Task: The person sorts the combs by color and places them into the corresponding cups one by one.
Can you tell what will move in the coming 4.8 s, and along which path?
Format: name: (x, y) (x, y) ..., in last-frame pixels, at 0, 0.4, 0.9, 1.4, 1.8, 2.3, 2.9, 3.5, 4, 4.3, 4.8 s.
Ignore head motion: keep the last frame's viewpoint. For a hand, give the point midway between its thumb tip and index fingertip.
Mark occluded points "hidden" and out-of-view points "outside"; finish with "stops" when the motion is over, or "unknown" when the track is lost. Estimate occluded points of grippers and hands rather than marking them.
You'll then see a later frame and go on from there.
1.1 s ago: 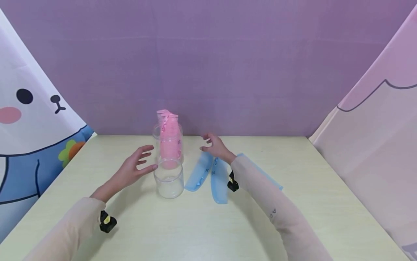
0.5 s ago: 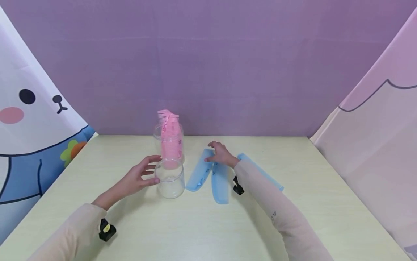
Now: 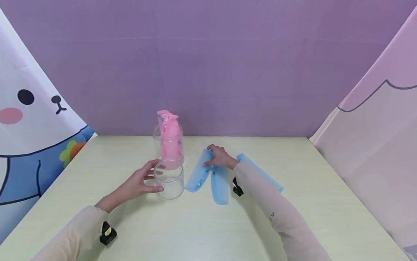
right hand: (204, 156) (203, 156) (202, 157) (201, 154) (201, 156) (199, 157) (196, 154) (198, 151) (200, 148) (200, 145) (200, 139)

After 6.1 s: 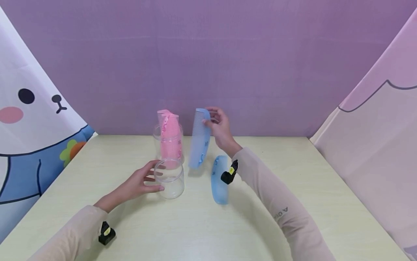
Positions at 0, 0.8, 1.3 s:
blue plastic comb: (199, 139) (193, 125) (176, 139)
right hand: (203, 115) (198, 100) (182, 112)

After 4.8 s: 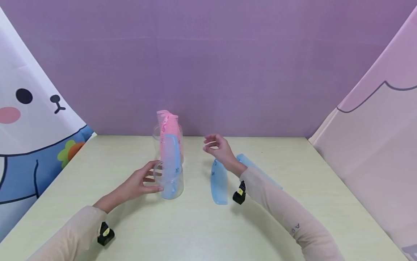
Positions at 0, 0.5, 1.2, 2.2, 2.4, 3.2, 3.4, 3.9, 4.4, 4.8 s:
blue plastic comb: (219, 181) (219, 181) (219, 181) (218, 181) (219, 181) (218, 179) (218, 178) (216, 173) (215, 162) (214, 153)
right hand: (203, 143) (216, 154) (219, 159) (218, 161) (218, 161) (220, 155) (220, 152) (220, 145) (220, 136) (221, 127)

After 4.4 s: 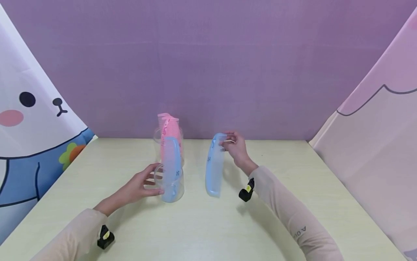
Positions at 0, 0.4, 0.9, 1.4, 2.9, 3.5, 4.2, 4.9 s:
blue plastic comb: (215, 165) (214, 155) (208, 145) (198, 136) (172, 161) (170, 166) stops
right hand: (221, 138) (221, 129) (216, 120) (210, 111) (180, 138) (177, 142) (179, 141) (190, 141)

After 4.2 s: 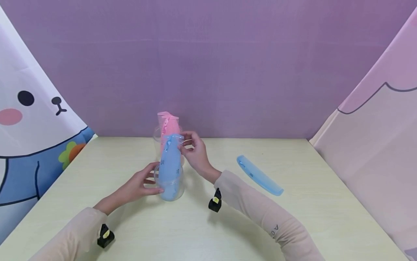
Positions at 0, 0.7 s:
right hand: (179, 140) (190, 140)

